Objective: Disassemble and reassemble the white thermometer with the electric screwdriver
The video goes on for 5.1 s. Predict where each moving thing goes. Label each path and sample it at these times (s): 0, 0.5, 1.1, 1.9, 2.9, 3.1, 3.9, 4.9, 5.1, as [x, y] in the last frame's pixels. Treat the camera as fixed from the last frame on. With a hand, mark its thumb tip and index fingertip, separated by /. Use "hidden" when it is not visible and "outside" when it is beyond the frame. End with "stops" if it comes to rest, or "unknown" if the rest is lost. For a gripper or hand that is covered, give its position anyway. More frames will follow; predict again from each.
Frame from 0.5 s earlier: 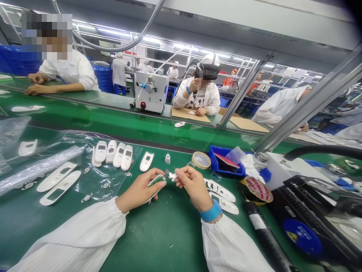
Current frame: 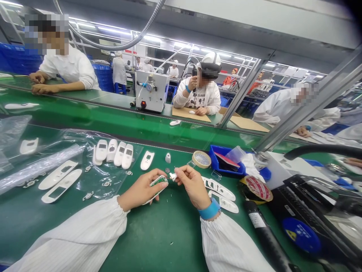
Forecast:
small white probe tip cover: [173, 176] [171, 175] [173, 173] [172, 173] [171, 181] [170, 184] [169, 189] [170, 183] [171, 180]
left hand: [169, 181]/[167, 178] [168, 179]/[166, 177] [170, 184]/[168, 175] [163, 170]/[163, 180] [165, 177]/[163, 185] [165, 180]/[164, 186] [169, 196]/[171, 190] [168, 189]/[171, 179] [170, 190]/[173, 180]
right hand: [175, 169]/[177, 173] [174, 171]/[169, 168] [169, 176]/[169, 168] [169, 176]/[170, 172] [170, 183]/[172, 179] [169, 187]/[170, 184] [172, 192]/[168, 190] [171, 183]/[170, 182] [170, 182]/[170, 177]

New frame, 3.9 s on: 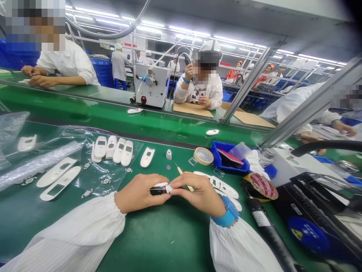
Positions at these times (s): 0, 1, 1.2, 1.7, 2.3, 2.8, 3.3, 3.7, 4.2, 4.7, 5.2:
white thermometer body with circuit board: [158, 190] [160, 184] [160, 184] [160, 184] [160, 182] [160, 191] [155, 185] [126, 159] [130, 161] [138, 164] [151, 167]
small white probe tip cover: [169, 189] [169, 182] [171, 179] [170, 180] [170, 176] [170, 176] [166, 167] [129, 139] [131, 142] [137, 144] [141, 152]
white thermometer back cover: [148, 157] [148, 157] [148, 157] [148, 157] [148, 157] [148, 157] [148, 157] [148, 157] [152, 165] [158, 175] [183, 183]
left hand: [169, 195]/[171, 188] [168, 187]/[172, 177] [170, 189]/[173, 178] [167, 187]/[170, 178] [173, 181]/[172, 185] [170, 177]/[171, 190] [163, 169]/[168, 179] [131, 143]/[137, 147] [126, 145]/[139, 146] [137, 150]/[144, 150] [147, 157]/[150, 156]
right hand: [172, 191]/[168, 190] [171, 182]/[170, 181] [170, 181]/[170, 176] [170, 181]/[172, 179] [172, 174]/[170, 170] [173, 172]/[170, 169] [179, 165]/[175, 162] [166, 165]/[165, 161] [141, 162]/[144, 155] [163, 173]/[159, 165] [179, 171]/[176, 168]

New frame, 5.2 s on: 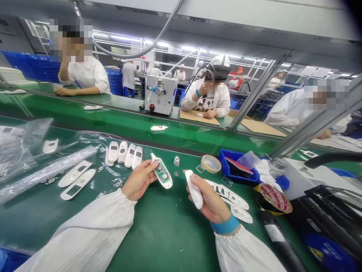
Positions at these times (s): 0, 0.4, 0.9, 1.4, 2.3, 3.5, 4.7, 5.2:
white thermometer body with circuit board: [162, 172] [167, 174] [173, 181] [177, 185] [178, 185] [180, 187] [183, 184] [182, 179]
small white probe tip cover: [153, 157] [155, 162] [162, 175] [166, 180] [166, 180] hidden hidden hidden
white thermometer back cover: [193, 189] [191, 188] [185, 189] [186, 189] [184, 184] [186, 187] [188, 182] [187, 178]
left hand: [159, 162]/[161, 162] [164, 167]/[163, 165] [175, 180]/[172, 172] [179, 190]/[178, 176] [178, 187]/[179, 176] [179, 185]/[180, 181] [174, 182]/[178, 178] [175, 179]/[178, 173]
right hand: [189, 177]/[185, 174] [188, 181]/[184, 170] [183, 186]/[183, 182] [183, 184]/[181, 181] [184, 185]/[181, 175] [184, 186]/[181, 184] [189, 186]/[187, 178] [193, 178]/[189, 170]

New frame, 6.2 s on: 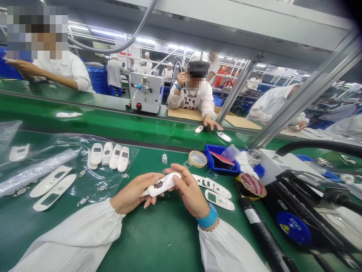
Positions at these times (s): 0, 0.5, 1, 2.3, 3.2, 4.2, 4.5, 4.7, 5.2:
white thermometer body with circuit board: [161, 185] [166, 176] [166, 180] [166, 182] [164, 183] [161, 174] [159, 173] [160, 174] [165, 181]
small white probe tip cover: [145, 193] [152, 176] hidden hidden hidden [147, 167] [144, 166] [144, 168] [150, 176]
white thermometer back cover: [165, 183] [172, 177] [171, 181] [171, 180] [167, 180] [166, 174] [164, 174] [165, 175] [170, 182]
left hand: [161, 174]/[168, 175] [161, 177]/[163, 171] [162, 181]/[165, 177] [162, 184]/[168, 175] [161, 186]/[169, 179] [155, 170]/[155, 162] [155, 172]/[153, 161] [156, 174]/[156, 166] [160, 182]/[162, 173]
right hand: [175, 175]/[172, 167] [172, 178]/[171, 170] [171, 181]/[167, 177] [171, 181]/[168, 173] [171, 180]/[165, 175] [171, 181]/[170, 169] [167, 183]/[167, 170] [168, 183]/[168, 171] [167, 184]/[164, 175]

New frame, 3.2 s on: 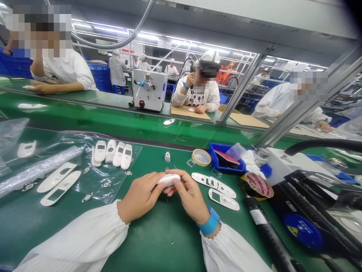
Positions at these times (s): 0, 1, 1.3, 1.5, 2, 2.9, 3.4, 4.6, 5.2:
white thermometer body with circuit board: [167, 181] [165, 172] [162, 171] [164, 172] [168, 180] [170, 183] [169, 184] [167, 174] [167, 174]
small white probe tip cover: hidden [150, 165] [147, 164] [147, 166] [153, 175] hidden hidden hidden hidden
left hand: [164, 184]/[172, 178] [158, 169]/[158, 160] [158, 171]/[156, 159] [160, 172]/[159, 164] [163, 181]/[165, 172] [165, 185]/[168, 178] [165, 187]/[168, 181] [159, 177]/[163, 167] [159, 176]/[163, 167]
right hand: [175, 179]/[168, 173] [175, 180]/[174, 167] [171, 181]/[170, 168] [172, 182]/[171, 169] [170, 182]/[167, 174] [170, 183]/[167, 179] [169, 183]/[166, 181] [173, 182]/[171, 168] [174, 180]/[171, 170]

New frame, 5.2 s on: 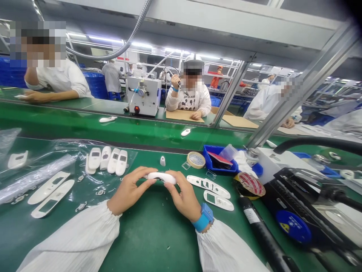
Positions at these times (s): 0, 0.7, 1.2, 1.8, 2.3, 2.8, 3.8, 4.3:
white thermometer body with circuit board: [161, 178] [160, 184] [157, 184] [140, 177] [145, 189] [150, 188] [150, 191] [151, 192]
small white probe tip cover: hidden hidden hidden [134, 162] [148, 171] [153, 172] stops
white thermometer back cover: [165, 178] [165, 181] [161, 182] [142, 182] [145, 194] [150, 193] [149, 195] [151, 196]
black electric screwdriver: [261, 234] [261, 234] [261, 234] [261, 234] [271, 249] [260, 233] [224, 182] [230, 186]
left hand: [154, 180]/[157, 171] [158, 186]/[163, 178] [158, 185]/[162, 177] [146, 167]/[151, 168] [152, 174]/[156, 177] [158, 181]/[161, 180] [163, 187]/[161, 187] [165, 192]/[162, 187]
right hand: [168, 184]/[165, 174] [165, 186]/[164, 176] [163, 183]/[163, 177] [185, 204]/[182, 189] [294, 252]/[254, 237] unknown

